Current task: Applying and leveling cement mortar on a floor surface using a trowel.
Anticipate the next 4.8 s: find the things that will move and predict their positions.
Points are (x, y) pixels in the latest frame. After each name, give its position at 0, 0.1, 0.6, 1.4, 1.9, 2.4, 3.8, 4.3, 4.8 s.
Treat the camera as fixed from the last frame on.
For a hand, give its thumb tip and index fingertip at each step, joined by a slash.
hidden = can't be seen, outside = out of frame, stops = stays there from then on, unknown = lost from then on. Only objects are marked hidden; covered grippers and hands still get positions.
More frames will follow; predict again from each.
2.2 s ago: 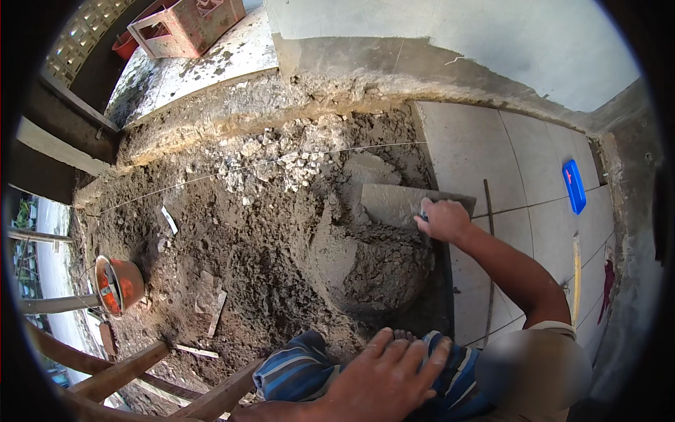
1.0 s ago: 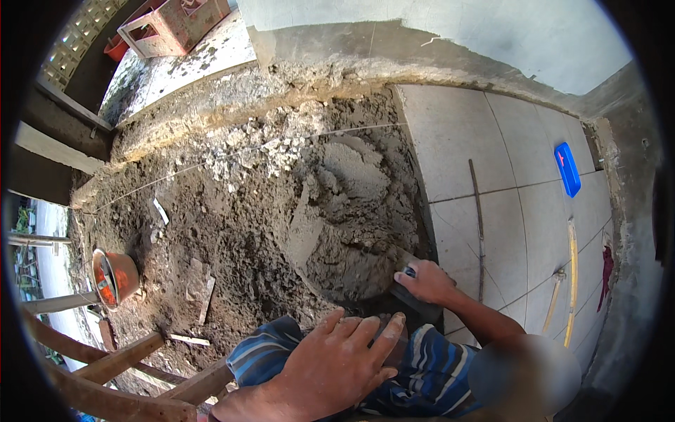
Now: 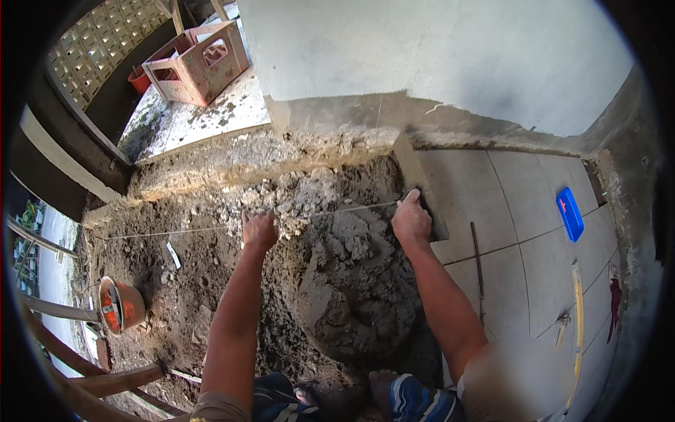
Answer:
rectangular steel trowel: (419, 188) (422, 188) (452, 298) (384, 310) (366, 228) (403, 199) (430, 227) (395, 281) (379, 285)
thin white guide string: (247, 224) (249, 224) (261, 210) (255, 228) (255, 227) (269, 226) (267, 217) (269, 214) (266, 205)
left hand: (275, 226)/(271, 214) (274, 224)/(270, 220) (280, 205)/(272, 204) (289, 223)/(280, 221) (289, 227)/(282, 226) (293, 225)/(290, 225) (292, 217)/(289, 217) (291, 210)/(289, 209) (290, 199)/(288, 196)
right hand: (400, 204)/(413, 198) (409, 206)/(422, 201) (450, 307)/(463, 306) (395, 312)/(404, 316) (377, 219)/(385, 231) (403, 191)/(408, 191) (437, 227)/(449, 220) (392, 278)/(404, 271) (388, 287)/(400, 284)

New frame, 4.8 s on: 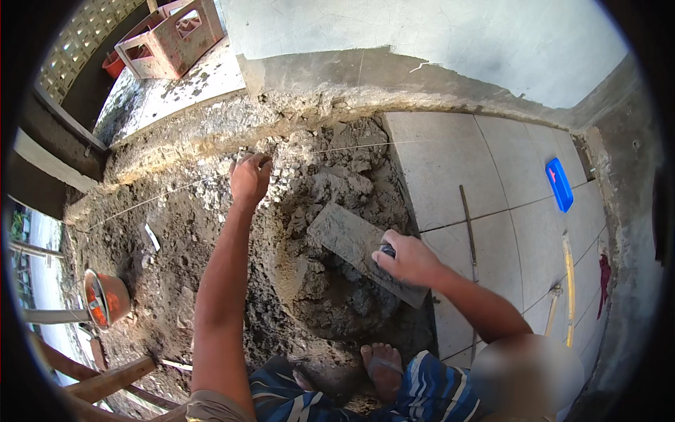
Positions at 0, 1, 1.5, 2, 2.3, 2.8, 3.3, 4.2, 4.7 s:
rectangular steel trowel: (367, 251) (376, 172) (370, 165) (377, 181) (361, 265) (338, 166) (377, 244) (365, 246) (314, 216)
thin white guide string: (243, 169) (242, 172) (247, 172) (242, 172) (232, 172) (234, 172) (230, 180) (230, 186) (224, 202)
left hand: (269, 163)/(267, 160) (275, 167)/(272, 164) (274, 165)/(273, 165) (273, 167)/(273, 166) (263, 164)/(262, 164) (265, 163)/(265, 160) (260, 174)/(259, 171) (258, 181)/(255, 178) (255, 197)/(254, 194)
right hand: (377, 252)/(390, 249) (372, 164)/(381, 165) (365, 153)/(373, 158) (375, 176)/(385, 182) (373, 274)/(378, 254) (334, 174)/(339, 163) (387, 262)/(393, 249) (358, 256)/(365, 241) (320, 203)/(320, 216)

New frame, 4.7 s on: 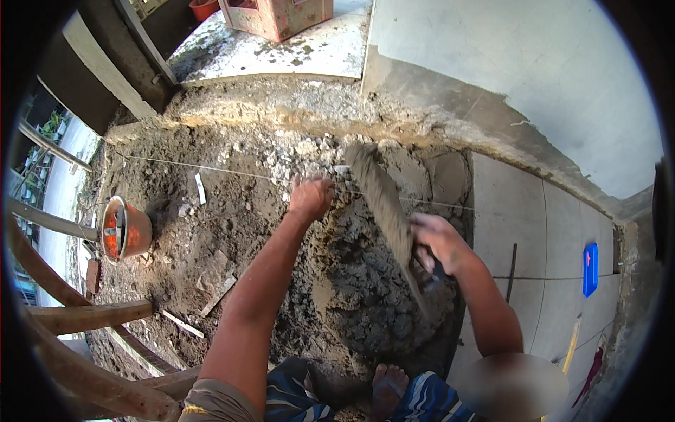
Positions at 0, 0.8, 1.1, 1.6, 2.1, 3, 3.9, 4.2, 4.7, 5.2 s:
rectangular steel trowel: (399, 232) (423, 220) (371, 215) (398, 261) (382, 226) (401, 198) (469, 321) (416, 347) (406, 262) (394, 179)
thin white guide string: (297, 183) (299, 164) (301, 160) (302, 180) (298, 187) (304, 190) (312, 173) (320, 180) (315, 198) (312, 193)
left hand: (332, 189)/(330, 185) (332, 168)/(331, 165) (336, 162)/(334, 159) (335, 185)/(334, 184) (332, 194)/(331, 193) (333, 205)/(329, 193) (337, 182)/(335, 177) (345, 189)/(340, 183) (347, 212)/(344, 206) (346, 204)/(343, 199)
right hand: (411, 223)/(403, 234) (420, 234)/(428, 227) (375, 224)/(379, 211) (397, 271)/(402, 259) (388, 205)/(385, 214) (400, 185)/(406, 193) (462, 331)/(472, 328) (415, 336)/(422, 330) (419, 248)/(411, 258) (398, 170)/(406, 174)

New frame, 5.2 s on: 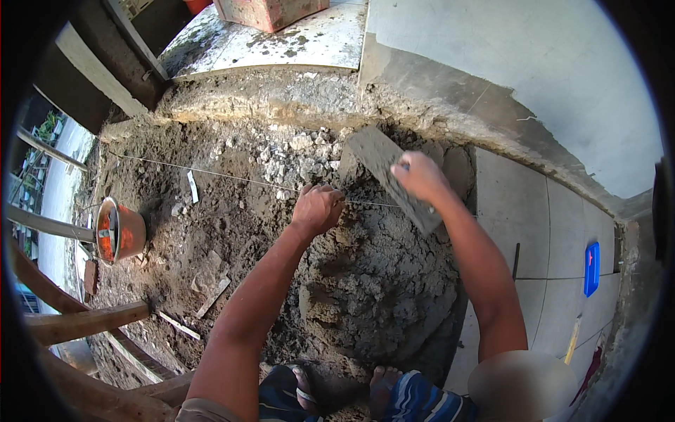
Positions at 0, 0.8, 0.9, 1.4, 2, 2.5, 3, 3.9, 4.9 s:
rectangular steel trowel: (391, 178) (397, 160) (408, 166) (438, 201) (466, 196) (471, 215) (455, 202) (434, 243) (443, 233)
thin white guide string: (306, 193) (319, 181) (319, 181) (301, 190) (304, 194) (306, 194) (309, 187) (300, 185) (297, 161)
left hand: (341, 204)/(339, 199) (333, 200)/(329, 195) (334, 201)/(329, 195) (334, 215)/(328, 197) (333, 215)/(325, 195) (331, 208)/(323, 188) (331, 208)/(323, 190) (325, 203)/(321, 180) (271, 222)/(258, 196)
right hand: (395, 169)/(404, 173) (398, 162)/(401, 156) (412, 161)/(416, 157) (437, 196)/(443, 200) (467, 185)/(471, 183) (467, 201)/(472, 213) (452, 185)/(457, 195) (435, 238)/(438, 230) (441, 223)/(446, 225)

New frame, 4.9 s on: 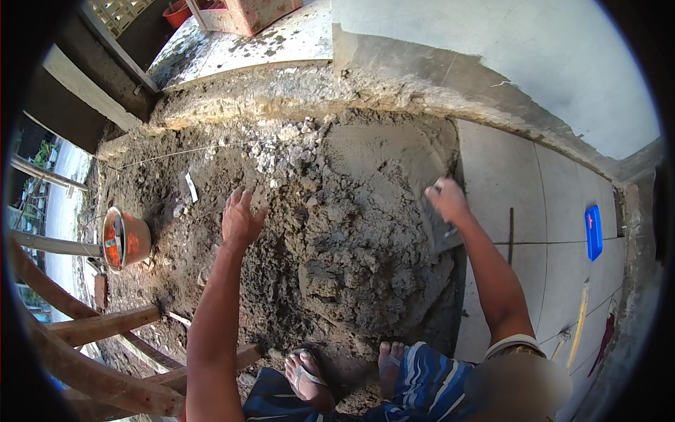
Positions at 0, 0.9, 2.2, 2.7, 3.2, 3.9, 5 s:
rectangular steel trowel: (432, 203) (448, 183) (367, 282) (353, 268) (328, 155) (368, 148) (469, 293)
thin white guide string: (264, 139) (264, 139) (264, 139) (264, 139) (264, 163) (266, 164) (295, 153)
left hand: (264, 209)/(250, 187) (275, 222)/(264, 201) outside/(376, 421) (271, 207)/(263, 190) (300, 170)/(294, 165) (299, 182)/(293, 169) (284, 239)/(264, 219)
right hand: (428, 192)/(435, 195) (445, 164)/(452, 168) (377, 296)/(385, 284) (360, 280)/(359, 269) (340, 138)/(343, 149) (370, 141)/(375, 136) (472, 301)/(481, 291)

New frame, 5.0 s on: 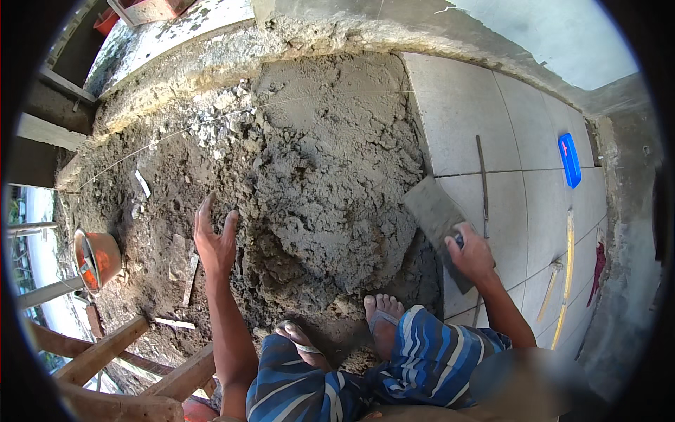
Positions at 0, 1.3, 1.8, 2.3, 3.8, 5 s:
rectangular steel trowel: (445, 232) (366, 238) (429, 186) (420, 172) (396, 121) (361, 152)
left hand: (233, 210)/(211, 195) (357, 358)/(342, 315) (348, 363)/(337, 316) (360, 361)/(349, 312) (354, 341)/(343, 292) (362, 350)/(350, 296)
right hand: (450, 240)/(458, 227) (360, 250)/(369, 241) (411, 209)/(420, 180) (421, 176)/(429, 164) (396, 112)/(402, 116) (358, 148)/(363, 146)

